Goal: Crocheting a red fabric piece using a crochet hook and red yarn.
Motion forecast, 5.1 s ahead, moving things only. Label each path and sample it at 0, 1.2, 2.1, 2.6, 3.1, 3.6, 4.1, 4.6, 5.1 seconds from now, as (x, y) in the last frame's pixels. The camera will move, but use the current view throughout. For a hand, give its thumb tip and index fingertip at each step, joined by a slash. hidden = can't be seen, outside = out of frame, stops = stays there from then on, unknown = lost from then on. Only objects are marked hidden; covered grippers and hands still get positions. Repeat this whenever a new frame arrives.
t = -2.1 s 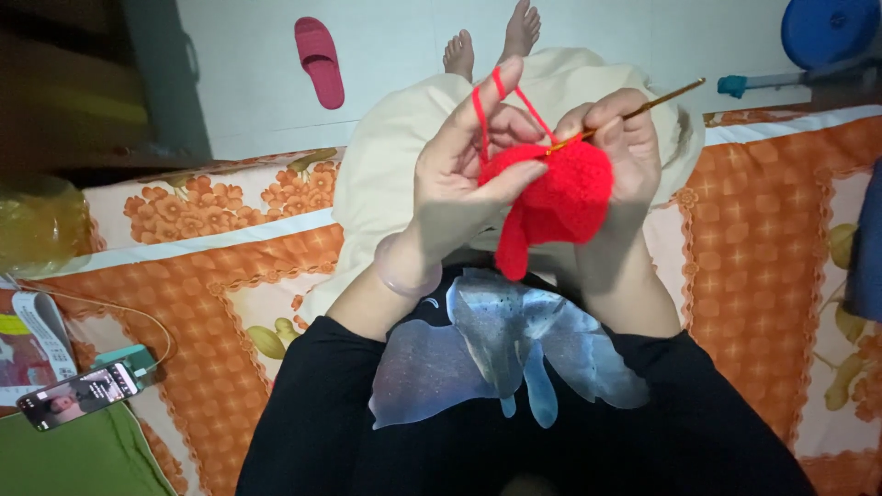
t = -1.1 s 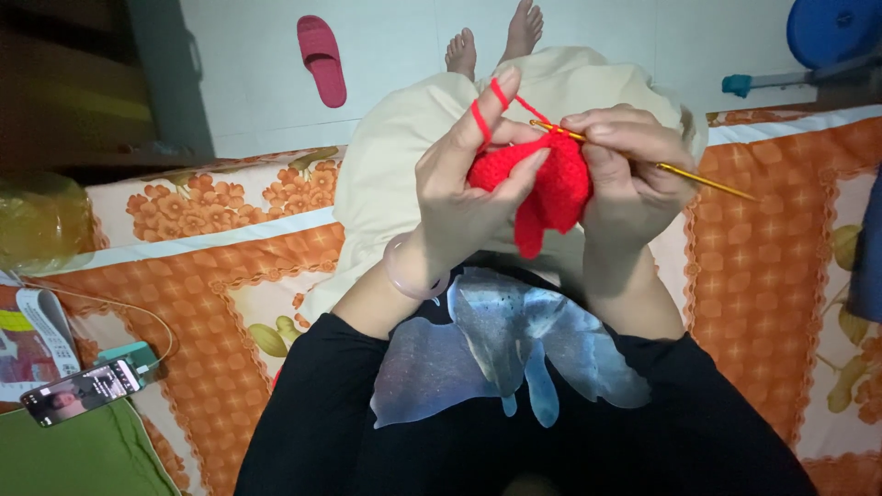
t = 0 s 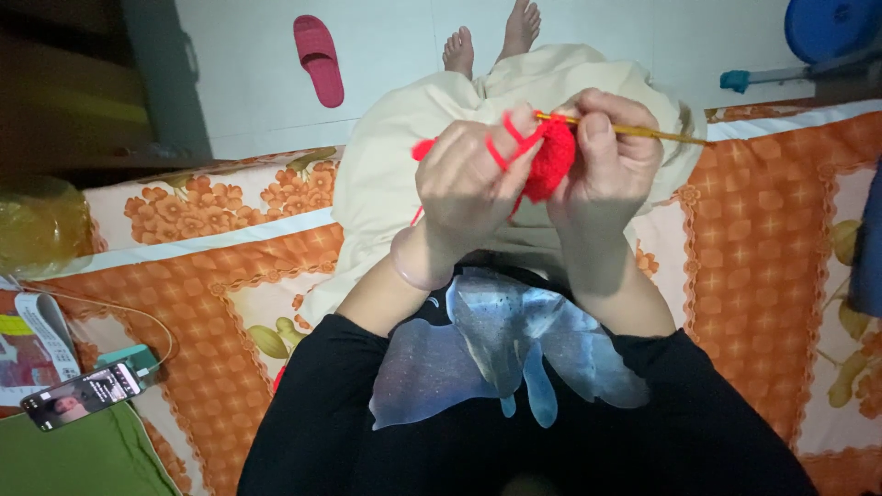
red crocheted piece with yarn: (547, 158) (519, 207) (517, 163) (529, 175) (523, 177) (516, 166) (519, 163) (531, 183) (515, 175)
gold crochet hook: (620, 130) (647, 135) (605, 142) (635, 122) (652, 126) (665, 149) (644, 181) (596, 182) (634, 182)
left hand: (531, 132)/(528, 113) (515, 164)/(516, 64) (541, 154)/(511, 75) (516, 134)/(506, 70) (507, 134)/(499, 75) (506, 138)/(501, 89) (502, 138)/(508, 106) (530, 144)/(499, 77) (502, 136)/(490, 86)
right hand: (593, 120)/(586, 102) (606, 129)/(592, 131) (578, 135)/(566, 133) (610, 121)/(590, 120) (612, 128)/(593, 125) (605, 139)/(589, 134) (586, 147)/(566, 145) (568, 148)/(559, 135) (593, 166)/(578, 154)

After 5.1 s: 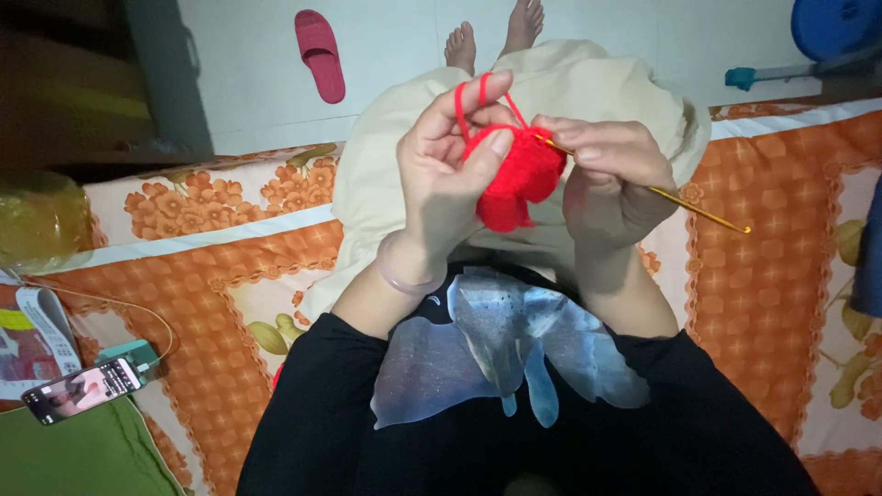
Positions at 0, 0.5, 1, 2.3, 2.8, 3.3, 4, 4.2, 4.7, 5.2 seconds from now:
red crocheted piece with yarn: (518, 175) (522, 158) (541, 129) (555, 170) (557, 180) (552, 184) (546, 183) (545, 187) (517, 178) (512, 204)
gold crochet hook: (639, 183) (618, 145) (610, 117) (632, 114) (624, 111) (618, 117) (591, 109) (593, 109) (636, 141) (648, 136)
left hand: (505, 135)/(494, 85) (516, 139)/(515, 97) (538, 138)/(542, 120) (539, 193)/(557, 180) (516, 164)/(525, 89) (545, 130)/(513, 51) (540, 118)/(538, 93) (532, 134)/(508, 63) (526, 149)/(497, 58) (514, 166)/(525, 78)
right hand: (597, 166)/(582, 154) (585, 144)/(573, 129) (595, 106)/(579, 95) (620, 108)/(600, 101) (627, 111)/(607, 100) (610, 110)/(595, 103) (591, 103)/(576, 79) (592, 106)/(576, 94) (602, 131)/(581, 133) (610, 140)/(588, 143)

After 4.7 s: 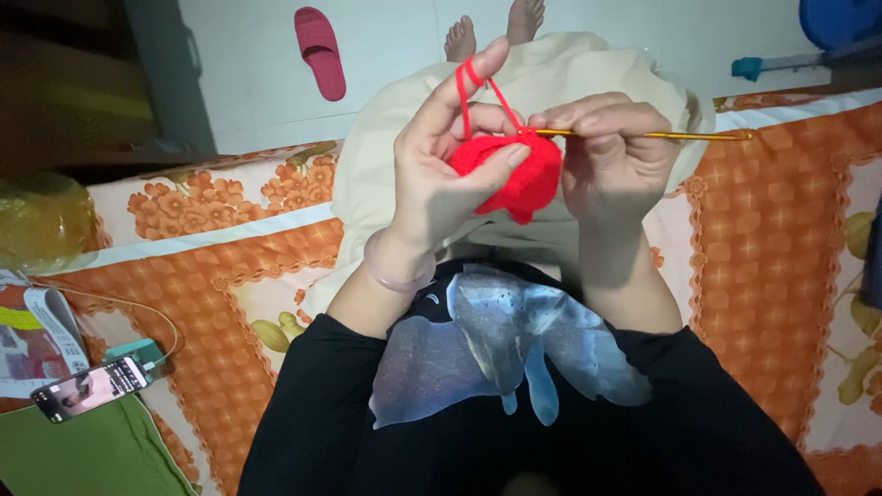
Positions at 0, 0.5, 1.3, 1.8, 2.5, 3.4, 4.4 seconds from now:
red crocheted piece with yarn: (515, 175) (511, 202) (536, 172) (537, 177) (533, 178) (528, 164) (523, 167)
gold crochet hook: (637, 135) (648, 130) (633, 124) (647, 117) (671, 143) (612, 197) (642, 165)
left hand: (524, 145)/(493, 52) (511, 162)/(523, 73) (527, 141)/(512, 61) (522, 141)/(512, 68) (518, 137)/(506, 67) (517, 129)/(485, 59) (497, 117)/(494, 77)
right hand: (602, 125)/(580, 128) (610, 134)/(588, 138) (609, 118)/(587, 121) (620, 120)/(601, 121) (613, 137)/(588, 139) (581, 157)/(557, 143) (612, 157)/(592, 147)

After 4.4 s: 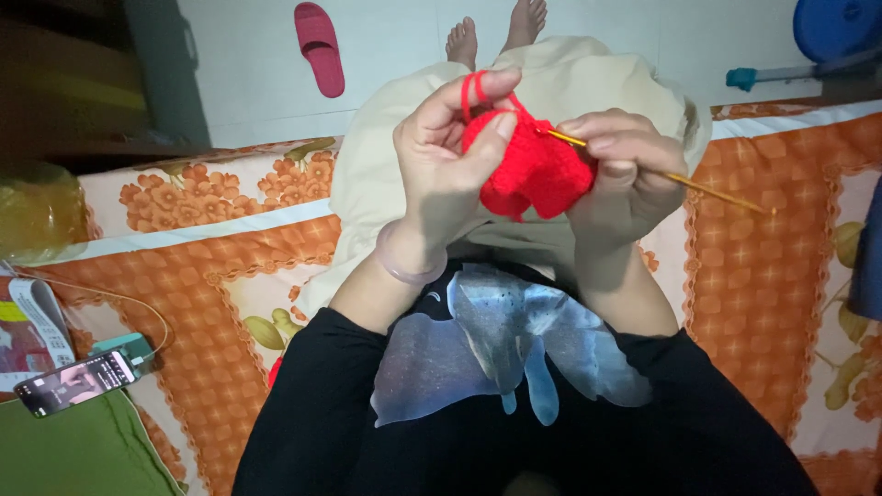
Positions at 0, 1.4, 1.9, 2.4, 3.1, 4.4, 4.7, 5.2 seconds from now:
red crocheted piece with yarn: (532, 168) (564, 135) (559, 144) (538, 156) (530, 185) (538, 182) (524, 194) (506, 209)
gold crochet hook: (652, 169) (654, 127) (624, 99) (623, 133) (658, 149) (647, 193) (666, 192) (665, 140)
left hand: (508, 118)/(506, 78) (556, 161)/(572, 134) (537, 122)/(528, 84) (550, 129)/(497, 46) (531, 154)/(527, 68) (538, 153)/(524, 74) (528, 161)/(536, 81) (515, 170)/(557, 104)
right hand: (624, 161)/(602, 150) (627, 103)/(610, 85) (621, 91)/(599, 78) (593, 124)/(575, 116) (622, 141)/(597, 138) (613, 174)/(591, 165) (626, 171)/(593, 169) (629, 146)/(599, 150)

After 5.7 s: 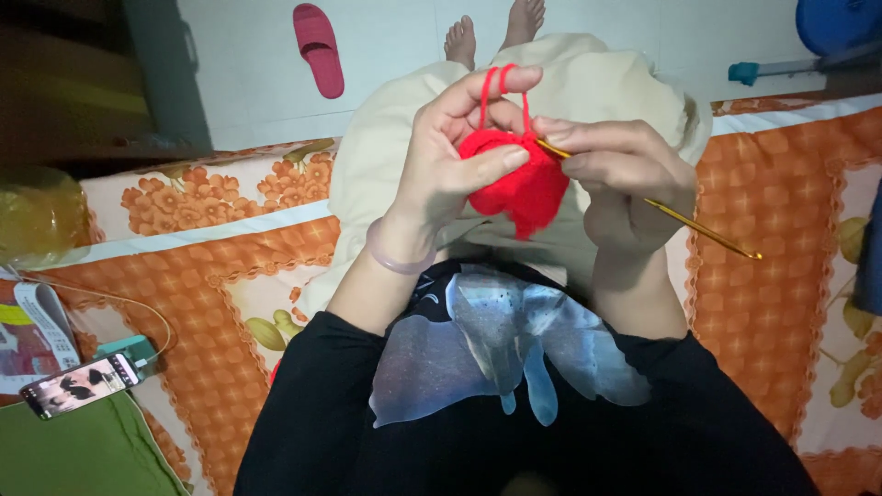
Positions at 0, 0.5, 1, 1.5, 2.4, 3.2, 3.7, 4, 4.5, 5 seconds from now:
red crocheted piece with yarn: (518, 182) (512, 175) (504, 183) (500, 186) (542, 168) (536, 169) (530, 162) (530, 157) (541, 157) (540, 157)
gold crochet hook: (646, 198) (651, 194) (663, 172) (662, 187) (638, 119) (667, 124) (614, 175) (594, 175) (634, 160) (643, 176)
left hand: (527, 151)/(527, 75) (528, 150)/(526, 80) (516, 152)/(534, 95) (513, 160)/(539, 104) (527, 137)/(530, 85) (514, 133)/(518, 86) (514, 132)/(518, 94) (522, 132)/(505, 71) (516, 127)/(514, 56) (541, 144)/(507, 61)
right hand: (593, 162)/(569, 166) (600, 170)/(574, 165) (611, 166)/(577, 157) (589, 167)/(569, 177) (619, 115)/(595, 117) (628, 123)/(604, 121) (590, 162)/(564, 145) (579, 149)/(559, 130) (609, 142)/(588, 130) (610, 158)/(588, 150)

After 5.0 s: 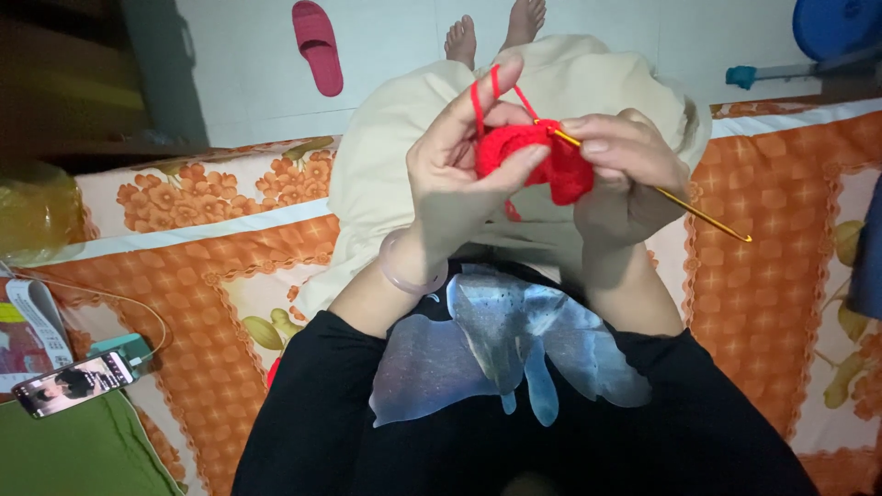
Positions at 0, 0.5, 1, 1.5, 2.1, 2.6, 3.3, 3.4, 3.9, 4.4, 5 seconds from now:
red crocheted piece with yarn: (542, 161) (539, 171) (544, 172) (559, 172) (559, 172) (561, 156) (541, 178) (541, 184) (532, 197) (516, 202) (536, 169)
gold crochet hook: (645, 182) (665, 167) (628, 133) (654, 120) (647, 118) (604, 105) (629, 144) (640, 148) (659, 167) (669, 163) (631, 140)
left hand: (543, 148)/(511, 65) (516, 143)/(516, 76) (535, 147)/(523, 91) (470, 147)/(485, 175) (548, 148)/(522, 54) (544, 133)/(548, 112) (534, 144)/(506, 60) (531, 150)/(512, 65) (526, 156)/(526, 72) (514, 158)/(539, 80) (540, 139)/(515, 65)
right hand: (613, 163)/(591, 155) (625, 157)/(602, 148) (602, 123)/(579, 126) (623, 121)/(601, 128) (624, 118)/(600, 120) (608, 101)/(589, 82) (602, 139)/(584, 134) (608, 142)/(584, 136) (622, 157)/(592, 155) (626, 151)/(596, 154) (607, 134)/(585, 131)

